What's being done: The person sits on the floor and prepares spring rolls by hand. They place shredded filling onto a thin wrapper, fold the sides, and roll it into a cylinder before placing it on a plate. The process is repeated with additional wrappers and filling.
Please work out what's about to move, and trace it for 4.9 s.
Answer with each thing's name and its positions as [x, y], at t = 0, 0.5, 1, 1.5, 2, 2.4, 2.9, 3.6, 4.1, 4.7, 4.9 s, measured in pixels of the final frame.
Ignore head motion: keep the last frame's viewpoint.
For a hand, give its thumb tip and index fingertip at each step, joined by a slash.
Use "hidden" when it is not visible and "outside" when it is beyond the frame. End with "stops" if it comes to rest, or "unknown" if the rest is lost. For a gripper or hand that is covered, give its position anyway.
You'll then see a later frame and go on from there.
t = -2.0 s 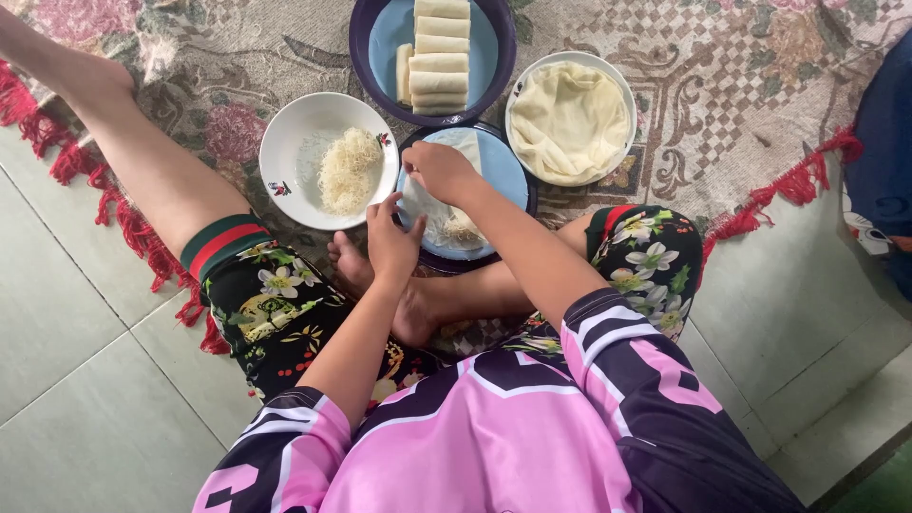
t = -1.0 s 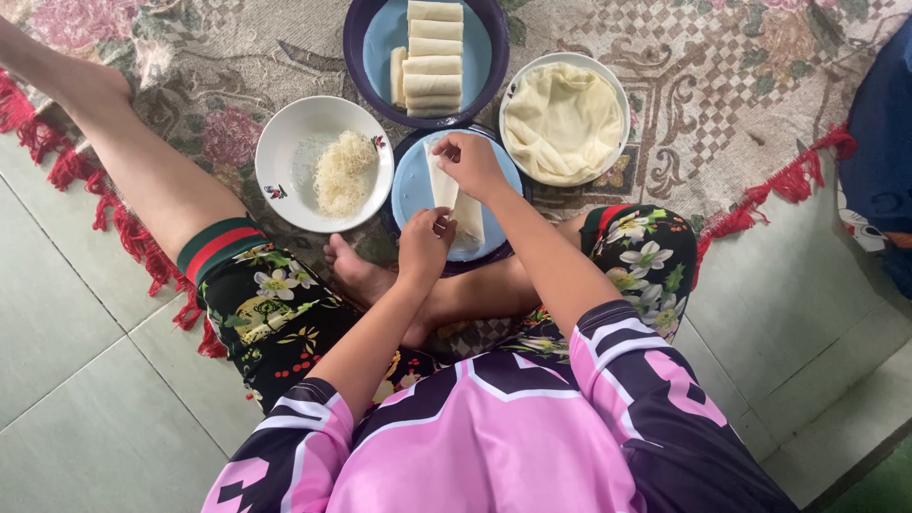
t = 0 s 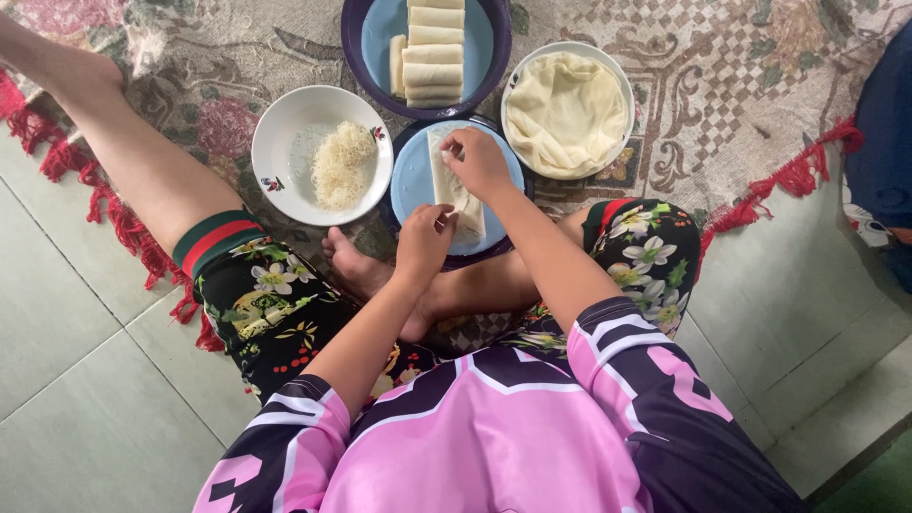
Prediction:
left hand: [452, 214]/[451, 208] [443, 215]/[450, 204] [460, 219]/[464, 216] [459, 221]/[465, 214] [466, 250]/[464, 212] [454, 223]/[454, 203] [456, 216]/[459, 190] [451, 205]/[445, 166] [447, 199]/[446, 168] [446, 204]/[452, 204] [453, 222]/[453, 201]
right hand: [445, 161]/[441, 152] [473, 178]/[465, 180] [493, 225]/[493, 235] [487, 228]/[493, 237] [481, 209]/[481, 205] [487, 193]/[485, 192] [484, 215]/[479, 187] [483, 194]/[475, 177] [479, 194]/[476, 174] [480, 198]/[475, 198] [479, 216]/[475, 197]

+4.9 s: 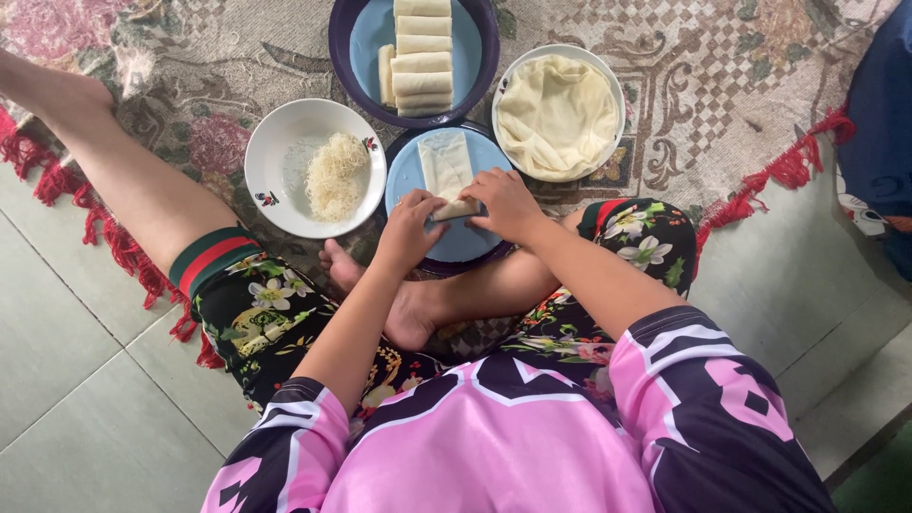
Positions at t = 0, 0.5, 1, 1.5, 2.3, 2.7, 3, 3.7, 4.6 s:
left hand: [444, 226]/[443, 206] [441, 215]/[437, 201] [436, 200]/[432, 196] [436, 199]/[428, 192] [443, 214]/[440, 204] [440, 201]/[433, 199] [438, 193]/[430, 196] [445, 210]/[437, 198] [443, 186]/[432, 183]
right hand: [470, 219]/[465, 200] [471, 208]/[464, 203] [469, 197]/[466, 190] [469, 196]/[464, 188] [466, 211]/[465, 203] [464, 197]/[464, 192] [463, 195]/[461, 193] [466, 203]/[464, 194] [461, 188]/[459, 168]

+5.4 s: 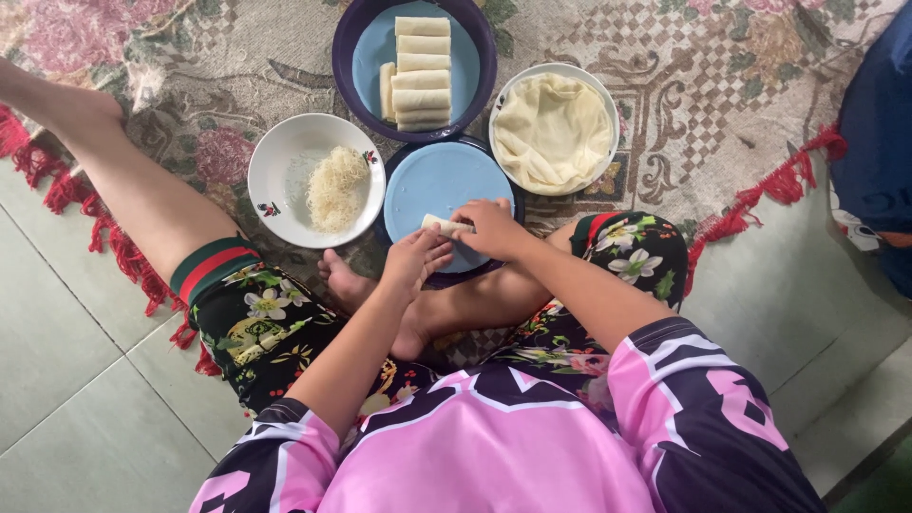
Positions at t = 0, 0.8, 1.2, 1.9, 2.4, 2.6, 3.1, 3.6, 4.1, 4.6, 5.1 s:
spring roll in a thin wrapper: [446, 227] [449, 188] [428, 56] [421, 53] [415, 59] stops
thin round wrapper: hidden hidden hidden hidden [540, 116] [545, 126] [545, 128] [553, 128] [508, 165] [454, 174] [446, 212]
left hand: [439, 223]/[433, 230] [443, 178]/[436, 177] [425, 50]/[417, 42] [417, 48]/[413, 54] [511, 137]/[512, 124] [526, 168]/[531, 163] [528, 168]/[525, 164] [554, 113]/[548, 113] [479, 117]/[480, 115] [409, 185]/[408, 180] [401, 237]/[401, 226]
right hand: [454, 232]/[451, 226] [450, 188]/[451, 177] [436, 53]/[436, 49] [426, 53]/[424, 52] [549, 144]/[553, 136] [559, 170]/[557, 167] [554, 177]/[548, 172] [547, 147]/[554, 125] [553, 185]/[536, 158] [504, 194]/[488, 186] [500, 205]/[500, 186]

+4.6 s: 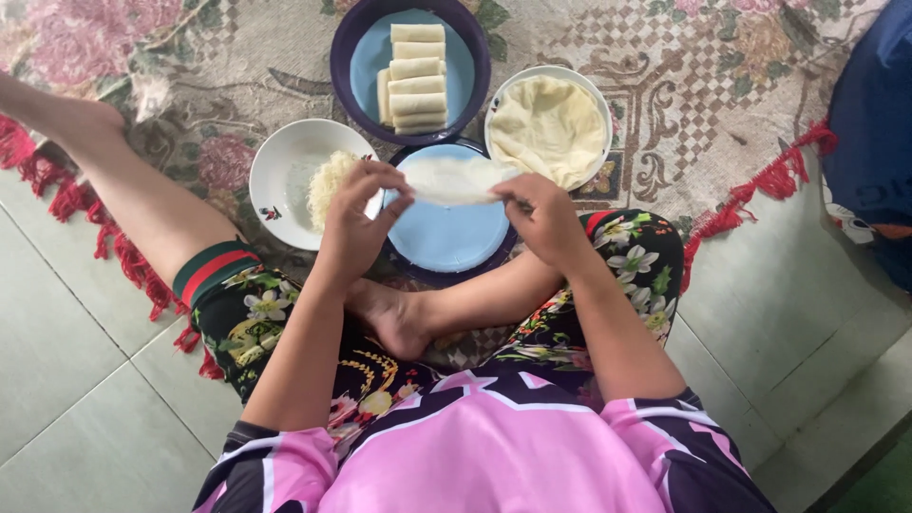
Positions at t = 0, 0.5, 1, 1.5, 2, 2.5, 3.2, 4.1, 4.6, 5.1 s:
thin round wrapper: [456, 180] [448, 218] [461, 227] [462, 215] [421, 243] [427, 188] [439, 199] [432, 190] stops
pile of shredded filling: [329, 188] [329, 188] [329, 188] [329, 188] [329, 188] [329, 188] [329, 188] [329, 188] [332, 190] [338, 206]
left hand: [412, 191]/[412, 187] [405, 242]/[405, 231] [472, 203]/[484, 155] [453, 176]/[450, 166] [394, 258]/[398, 215] [380, 188]/[383, 175] [422, 255]/[420, 252] [355, 231]/[349, 218] [345, 213]/[311, 184] [349, 226]/[331, 212]
right hand: [506, 198]/[489, 191] [502, 210]/[501, 191] [497, 192]/[498, 188] [473, 181]/[481, 150] [449, 237]/[430, 225] [475, 176]/[449, 163] [490, 235]/[490, 238] [433, 228]/[436, 222] [356, 174]/[340, 168] [364, 213]/[345, 196]

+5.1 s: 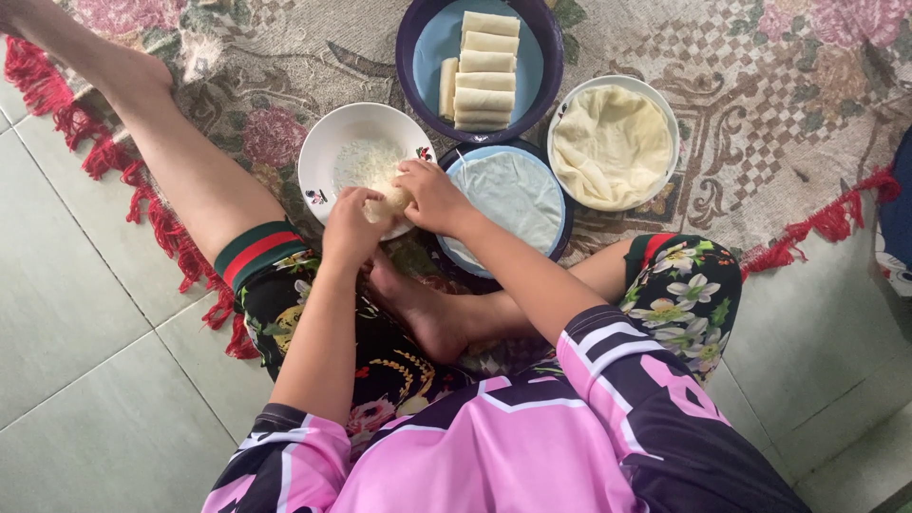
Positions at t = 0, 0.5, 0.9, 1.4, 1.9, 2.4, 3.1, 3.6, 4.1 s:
small clump of shredded filling: hidden hidden hidden hidden hidden [385, 176] [376, 170] [372, 171] [368, 163]
left hand: [397, 218]/[379, 201] [389, 202]/[377, 188] [359, 174]/[353, 169] [383, 184]/[362, 159] [384, 192]/[372, 172] [375, 178]/[380, 175] [382, 176]/[374, 158] [375, 174]/[374, 154] [368, 168]/[364, 144]
right hand: [411, 206]/[395, 187] [399, 203]/[388, 190] [408, 155]/[382, 152] [388, 165]/[380, 169] [401, 171]/[390, 177] [389, 175]/[388, 172] [382, 172]/[373, 167] [377, 171]/[370, 168] [372, 159]/[364, 153]

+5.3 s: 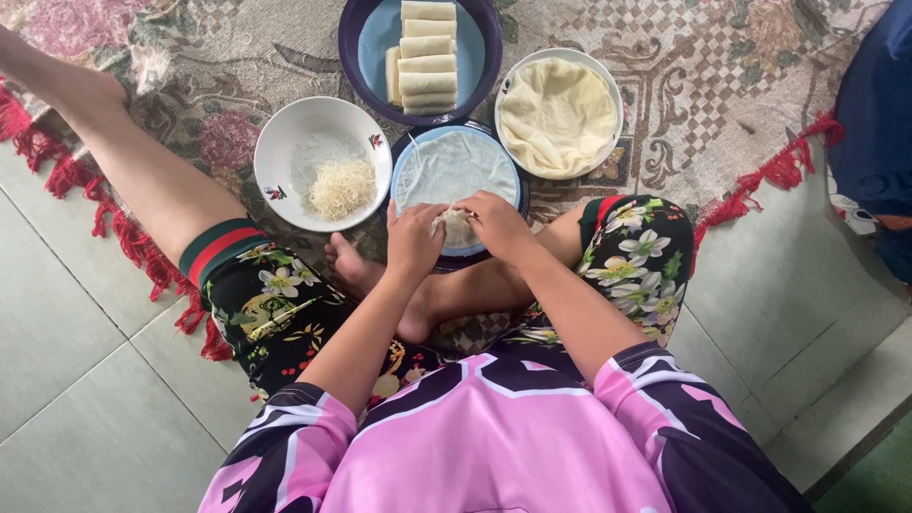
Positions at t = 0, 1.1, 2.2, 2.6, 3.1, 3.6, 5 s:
left hand: [442, 223]/[448, 207] [448, 235]/[446, 220] [407, 208]/[401, 198] [447, 212]/[444, 204] [450, 219]/[446, 200] [450, 243]/[448, 216] [446, 240]/[444, 218]
right hand: [467, 216]/[456, 207] [469, 226]/[461, 218] [405, 184]/[410, 179] [448, 210]/[450, 208] [462, 235]/[464, 203] [464, 228]/[458, 221] [471, 229]/[466, 220]

